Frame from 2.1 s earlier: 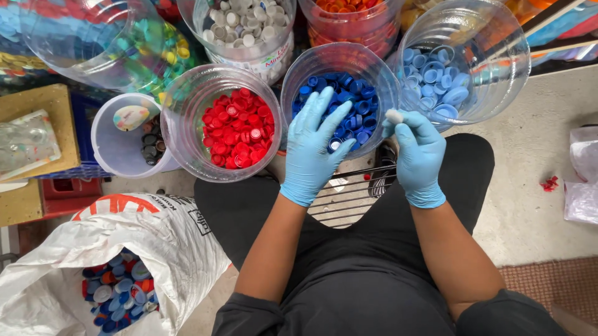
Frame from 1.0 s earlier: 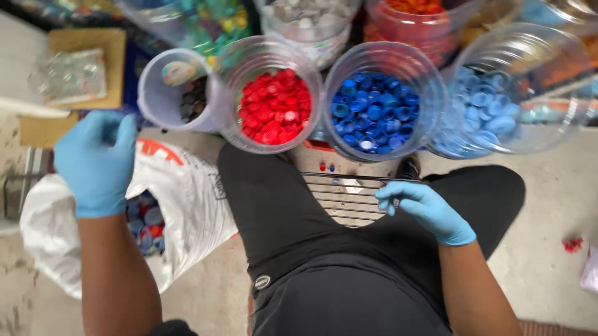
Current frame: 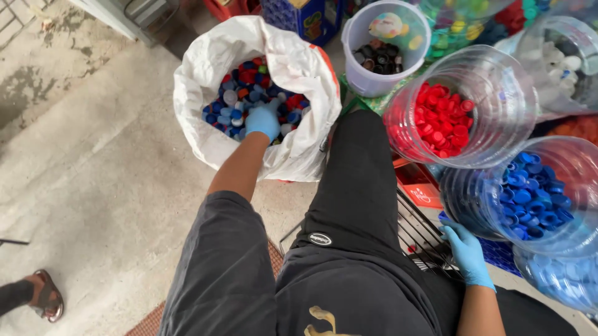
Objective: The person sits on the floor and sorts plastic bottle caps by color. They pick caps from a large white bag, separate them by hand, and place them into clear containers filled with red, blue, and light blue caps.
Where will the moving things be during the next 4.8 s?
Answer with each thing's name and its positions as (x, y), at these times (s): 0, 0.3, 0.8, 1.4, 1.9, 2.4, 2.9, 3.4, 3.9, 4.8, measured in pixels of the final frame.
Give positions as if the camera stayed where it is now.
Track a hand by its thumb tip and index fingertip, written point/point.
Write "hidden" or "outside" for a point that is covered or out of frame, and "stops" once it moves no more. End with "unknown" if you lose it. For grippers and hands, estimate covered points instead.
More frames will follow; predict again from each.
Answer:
handful of mixed bottle caps: hidden (266, 101) (257, 105) (249, 93) (243, 90) (241, 84) (242, 77) (258, 74) (503, 166) (562, 195)
orange cap: hidden hidden hidden hidden hidden hidden hidden (263, 65) (514, 170) outside
large light blue lid: hidden hidden hidden hidden hidden (236, 72) (236, 68) (248, 59) (514, 148) (573, 181)
left hand: (276, 120)/(276, 102) (269, 113)/(269, 94) (258, 104)/(260, 89) (262, 93)/(253, 83) (246, 78)/(245, 74) (244, 71)/(239, 70) (245, 67)/(240, 67) (251, 60)/(250, 68) (509, 154)/(522, 151) (572, 180)/(553, 188)
right hand: (444, 226)/(441, 221) (446, 227)/(443, 222) (442, 228)/(440, 223) (446, 226)/(442, 220) (444, 226)/(441, 220) (444, 228)/(441, 222) (445, 227)/(442, 221) (437, 220)/(432, 211) (523, 186)/(541, 170) outside

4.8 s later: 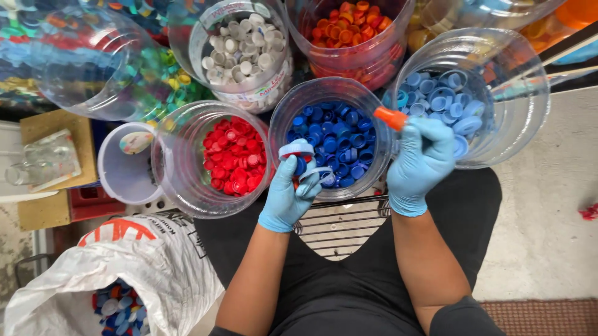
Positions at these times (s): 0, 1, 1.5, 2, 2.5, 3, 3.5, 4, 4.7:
handful of mixed bottle caps: (304, 165) (317, 160) (318, 162) (302, 170) (287, 178) (295, 171) (283, 167) (275, 169) (302, 176)
large light blue lid: (296, 149) (312, 140) (326, 130) (221, 138) (214, 127) (457, 81) hidden hidden hidden
light blue cap with ring: (318, 175) (326, 169) (327, 167) (320, 167) (314, 167) (307, 168) (290, 164) (285, 164) hidden
red cap: hidden hidden hidden hidden hidden hidden (300, 164) (338, 157) (406, 146)
orange-red cap: hidden hidden hidden hidden hidden (286, 183) (277, 183) (273, 183) (302, 187)
left hand: (293, 152)/(294, 166) (315, 143)/(321, 139) (316, 142)/(322, 131) (310, 149)/(310, 154) (271, 150)/(282, 155) (280, 146)/(292, 151) (263, 145)/(281, 144) (258, 146)/(277, 145) (294, 152)/(308, 154)
right hand: (400, 118)/(407, 123) (325, 124)/(313, 103) (334, 128)/(331, 122) (235, 140)/(224, 123) (221, 137)/(217, 117) (442, 99)/(483, 60) (331, 153)/(322, 138) (314, 147)/(310, 138) (408, 136)/(398, 129)

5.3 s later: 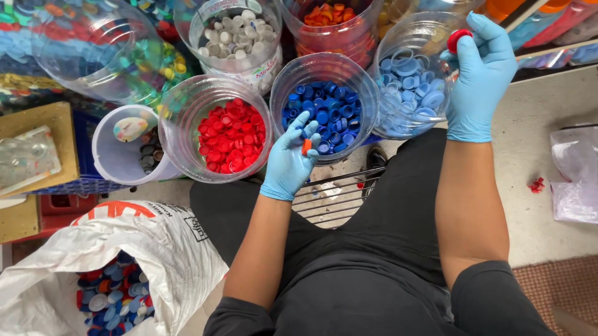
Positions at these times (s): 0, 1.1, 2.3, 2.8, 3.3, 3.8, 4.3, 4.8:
handful of mixed bottle caps: (307, 146) (293, 162) hidden hidden hidden hidden hidden hidden
orange-red cap: (306, 147) (293, 165) (332, 29) hidden hidden hidden hidden hidden
small light blue cap: hidden hidden (288, 145) (290, 148) (301, 145) (363, 102) (455, 36) hidden
left hand: (299, 129)/(306, 113) (283, 132)/(308, 129) (277, 137)/(296, 143) (272, 136)/(304, 143) (296, 137)/(312, 128) (306, 135)/(313, 125) (198, 182)/(210, 165) (167, 277)/(162, 272)
right hand: (463, 36)/(470, 18) (307, 133)/(292, 99) (332, 29)/(324, 19) unknown

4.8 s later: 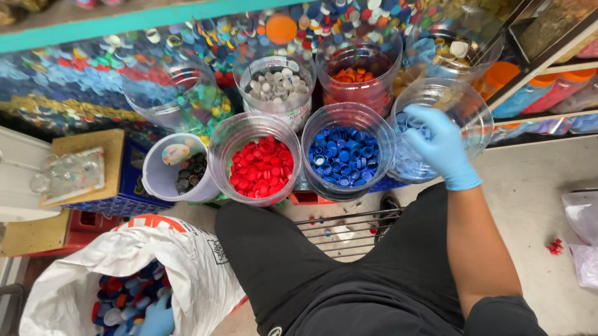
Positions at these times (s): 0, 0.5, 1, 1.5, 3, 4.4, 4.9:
left hand: (181, 298)/(176, 294) (179, 287)/(171, 288) (172, 292)/(168, 295) (149, 299)/(150, 302) (147, 298)/(156, 298) (163, 287)/(157, 309) (162, 286)/(159, 297)
right hand: (411, 129)/(408, 112) (340, 252)/(329, 251) (335, 236)/(337, 238) (337, 233)/(333, 232) stops

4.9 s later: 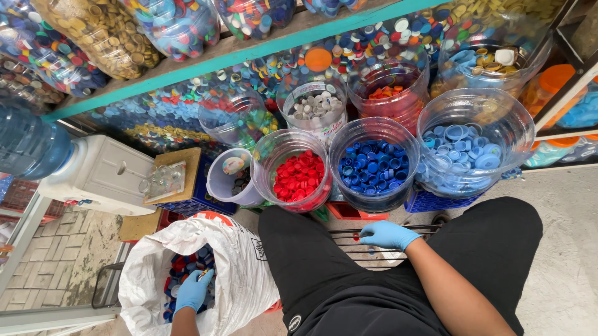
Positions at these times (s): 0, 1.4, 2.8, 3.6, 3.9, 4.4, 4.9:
handful of blue, red and white caps: (203, 274) (173, 282) (178, 287) (337, 186) (347, 174) (346, 177) (349, 188)
white cap: hidden hidden hidden hidden hidden (345, 183) (358, 168)
left hand: (210, 269)/(208, 279) (182, 273)/(181, 281) (176, 265)/(180, 267) (336, 165)/(341, 168) (347, 164)/(351, 170) (342, 157)/(351, 168) (346, 162)/(352, 172)
right hand: (360, 239)/(360, 238) (361, 240)/(361, 239) (359, 243)/(353, 239) (337, 191)/(337, 179) (350, 188)/(351, 187) (372, 167)/(371, 151) (359, 173)/(358, 168)

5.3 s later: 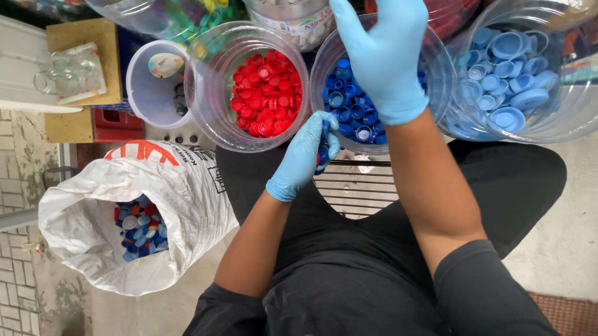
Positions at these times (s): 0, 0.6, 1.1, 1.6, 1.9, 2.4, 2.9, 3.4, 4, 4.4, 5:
handful of blue, red and white caps: (323, 149) (321, 160) (335, 156) (329, 151) (332, 154) (333, 158) (333, 157) (337, 147) (340, 149) (345, 147) (347, 144)
left hand: (322, 115)/(337, 131) (315, 105)/(331, 132) (327, 108)/(360, 118) (315, 99)/(348, 112) (334, 116)/(350, 106) (342, 120)/(350, 115) (342, 116)/(351, 114) (345, 96)/(350, 94) (350, 110)/(352, 102) (350, 107)/(355, 108) (346, 99)/(363, 100)

